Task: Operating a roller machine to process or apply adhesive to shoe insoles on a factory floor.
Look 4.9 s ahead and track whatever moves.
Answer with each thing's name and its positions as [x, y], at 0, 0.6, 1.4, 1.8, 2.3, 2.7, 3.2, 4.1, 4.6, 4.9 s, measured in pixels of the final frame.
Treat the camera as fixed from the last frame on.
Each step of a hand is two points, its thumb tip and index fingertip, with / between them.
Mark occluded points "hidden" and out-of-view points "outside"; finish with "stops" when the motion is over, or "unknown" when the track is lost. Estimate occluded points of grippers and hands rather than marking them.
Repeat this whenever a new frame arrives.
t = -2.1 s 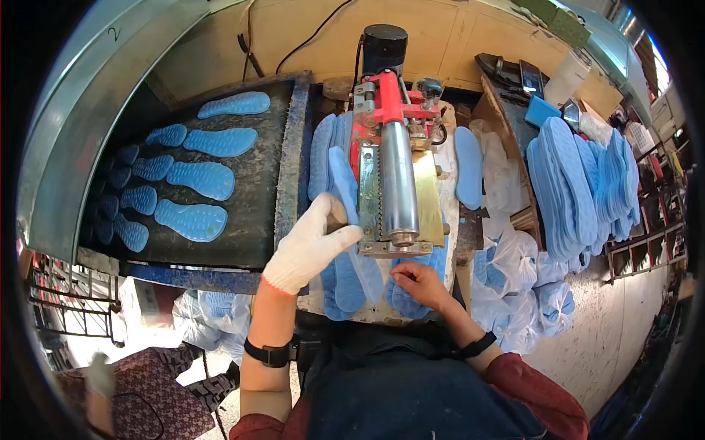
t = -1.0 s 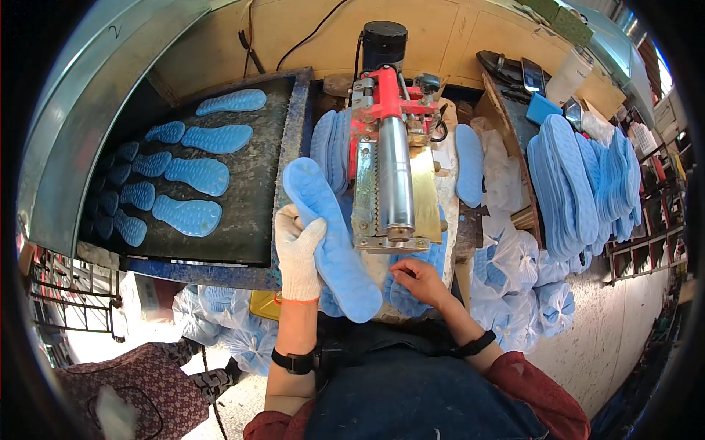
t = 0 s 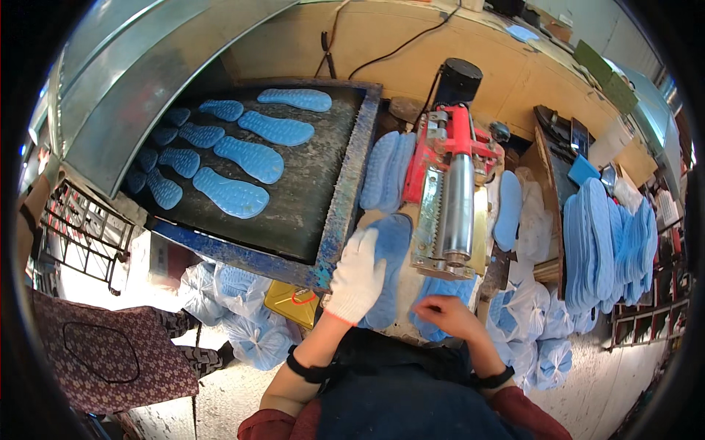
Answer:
blue insole: hidden [435, 302] [435, 302] [435, 302] [435, 302] [432, 304] [431, 307] [496, 262] [483, 224] [479, 218]
left hand: [382, 258]/[372, 232] [330, 227]/[329, 226] [325, 226]/[324, 223] [321, 227]/[322, 224] [328, 230]/[324, 221] [326, 232]/[329, 231] [334, 235]/[326, 213] [323, 230]/[311, 203] [406, 185]/[413, 142] [419, 182]/[423, 150]
right hand: [417, 313]/[415, 305] outside outside [474, 300]/[472, 295] [451, 284]/[460, 272] [460, 285]/[468, 273] [454, 284]/[466, 274] [503, 272]/[516, 247] [501, 251]/[512, 227] [494, 270]/[493, 264]

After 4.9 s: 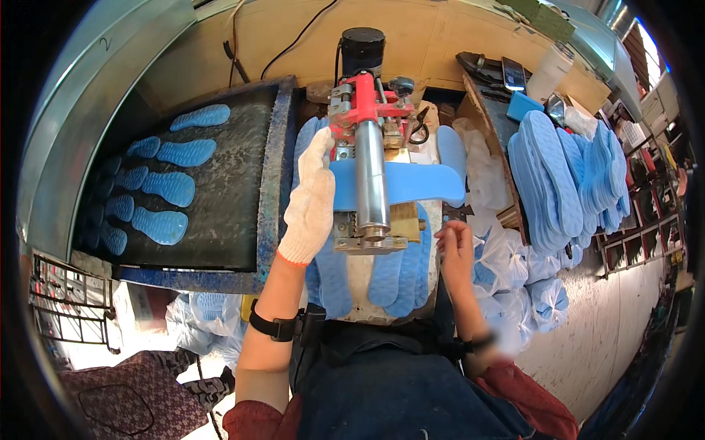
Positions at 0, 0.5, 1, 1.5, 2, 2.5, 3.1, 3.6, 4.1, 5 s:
blue insole: [397, 184] [336, 203] [305, 248] [233, 222] [221, 224] stops
blue insole: [384, 278] [408, 259] [431, 239] [453, 218] [398, 177] [381, 179] [318, 252] [241, 178] [199, 191] [199, 191]
blue insole: hidden hidden hidden [383, 279] [383, 279] [383, 279] [383, 279] [386, 278] [431, 216] [432, 173]
left hand: [318, 165]/[323, 130] [317, 196]/[326, 173] [258, 234]/[297, 221] [203, 228]/[188, 232] [299, 167]/[294, 125] [310, 171]/[311, 145] [312, 251]/[317, 221] [210, 170]/[229, 158] [191, 208]/[186, 196] [352, 157]/[342, 127]
right hand: [445, 231]/[444, 225] [357, 251]/[356, 239] [388, 241]/[385, 231] [462, 216]/[467, 197] [442, 197]/[433, 171] [403, 249]/[414, 232] [398, 246]/[401, 233] [402, 247]/[403, 233] [445, 218]/[447, 201] [473, 209]/[468, 202]

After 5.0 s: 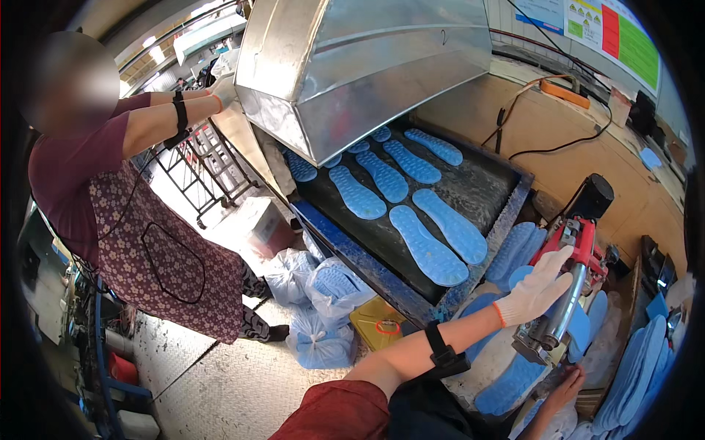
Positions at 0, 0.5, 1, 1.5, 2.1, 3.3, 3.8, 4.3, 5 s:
blue insole: [480, 324] [480, 324] [469, 357] [496, 354] [603, 318] [533, 287] [496, 286] [482, 179] [470, 173]
blue insole: [577, 324] [528, 301] [479, 288] [475, 203] [469, 202] stops
left hand: [560, 282]/[566, 256] [513, 284]/[521, 280] [459, 242]/[481, 249] [449, 171]/[459, 180] [485, 225]/[487, 214] [511, 275]/[521, 274] [480, 247]/[507, 261] [471, 154]/[484, 167] [479, 327]/[482, 295]
right hand: [579, 369]/[579, 363] [535, 370]/[534, 364] [478, 340]/[505, 323] [512, 351]/[512, 348] [590, 351]/[599, 332] [510, 361]/[523, 348] [511, 363]/[522, 354] [508, 368]/[519, 354] [518, 367]/[550, 362]

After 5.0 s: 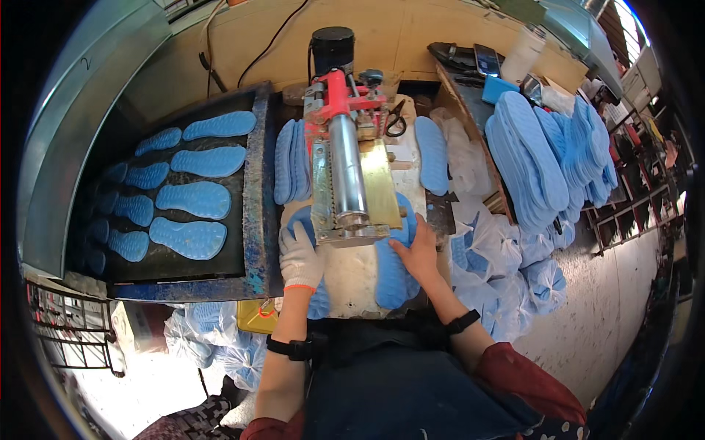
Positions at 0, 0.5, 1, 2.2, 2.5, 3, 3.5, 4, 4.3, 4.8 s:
blue insole: [311, 264] [334, 267] [321, 255] [321, 255] [321, 255] hidden hidden hidden hidden hidden
blue insole: [531, 141] [531, 141] [531, 141] [502, 177] [297, 290] [323, 265] [314, 260] stops
left hand: [320, 245]/[293, 219] [316, 224]/[301, 203] [310, 226]/[304, 209] [318, 231]/[305, 209] [307, 250]/[304, 236] [295, 232]/[302, 227] [321, 226]/[305, 206] [268, 224]/[263, 213] [263, 225]/[249, 203] [270, 226]/[255, 202]
right hand: [393, 242]/[418, 213] [381, 233]/[406, 201] [387, 229]/[405, 203] [518, 197]/[537, 172] [331, 314]/[313, 280] [336, 276]/[337, 249] [389, 239]/[390, 223] [389, 243]/[393, 226] [398, 246]/[403, 230] [401, 246]/[411, 230]

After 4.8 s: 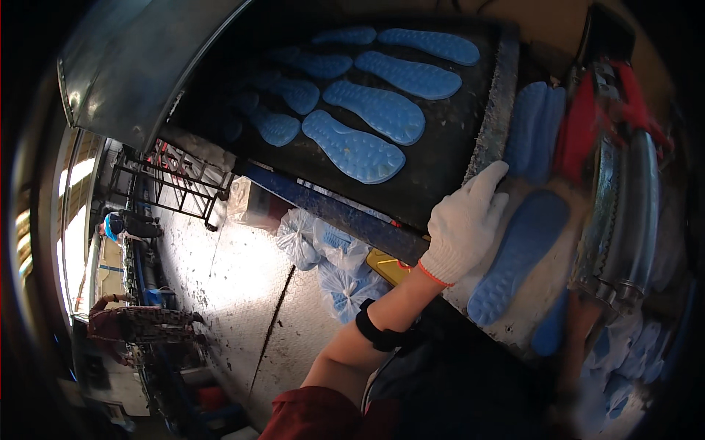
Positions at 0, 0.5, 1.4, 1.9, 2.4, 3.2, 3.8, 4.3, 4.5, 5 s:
blue insole: [518, 256] [518, 256] [518, 256] [518, 256] [518, 256] [518, 256] [518, 256] [501, 287] [587, 301] [632, 263]
blue insole: [552, 326] [552, 326] [552, 326] [552, 326] [559, 322] [683, 251] [658, 233] [561, 224] [527, 265] [458, 173]
left hand: [497, 200]/[493, 160] [500, 204]/[492, 159] [500, 203]/[495, 161] [497, 199]/[493, 165] [490, 191]/[488, 161] [617, 185]/[595, 115] [577, 167]/[569, 118] [540, 193]/[548, 180] [510, 205]/[525, 214] [445, 170]/[422, 155]
right hand: [573, 287]/[588, 277] [571, 288]/[589, 278] [570, 280]/[590, 268] [564, 277]/[582, 264] [565, 272]/[590, 257] [647, 262]/[658, 231] [586, 288]/[589, 279] [523, 256]/[539, 232] [548, 261]/[551, 249] [618, 277]/[627, 254]

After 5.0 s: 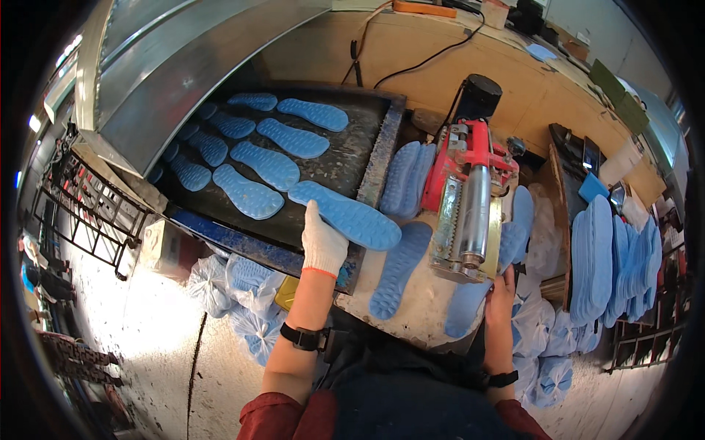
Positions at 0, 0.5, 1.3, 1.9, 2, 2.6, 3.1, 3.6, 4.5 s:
blue insole: [399, 269] [399, 269] [399, 269] [399, 269] [399, 269] [399, 269] [399, 269] [399, 269] [392, 287]
blue insole: [498, 255] [505, 218] [462, 214] [395, 284] [391, 267] [353, 179] stops
blue insole: [460, 309] [460, 309] [460, 309] [460, 309] [460, 309] [460, 309] [469, 314] [503, 226] [422, 229]
left hand: [335, 213]/[318, 204] [356, 211]/[355, 180] [420, 190]/[422, 175] [386, 247]/[410, 253] [358, 225]/[400, 227] [348, 160]/[333, 160] [399, 237]/[407, 199] [414, 212]/[408, 167] [404, 224]/[420, 199]
right hand: [494, 271]/[499, 253] [521, 248]/[516, 225] [459, 290]/[485, 271] [466, 288]/[480, 275] [465, 289]/[479, 275] [464, 289]/[478, 278] [475, 281]/[481, 273] [516, 250]/[514, 230] [404, 268]/[417, 250]

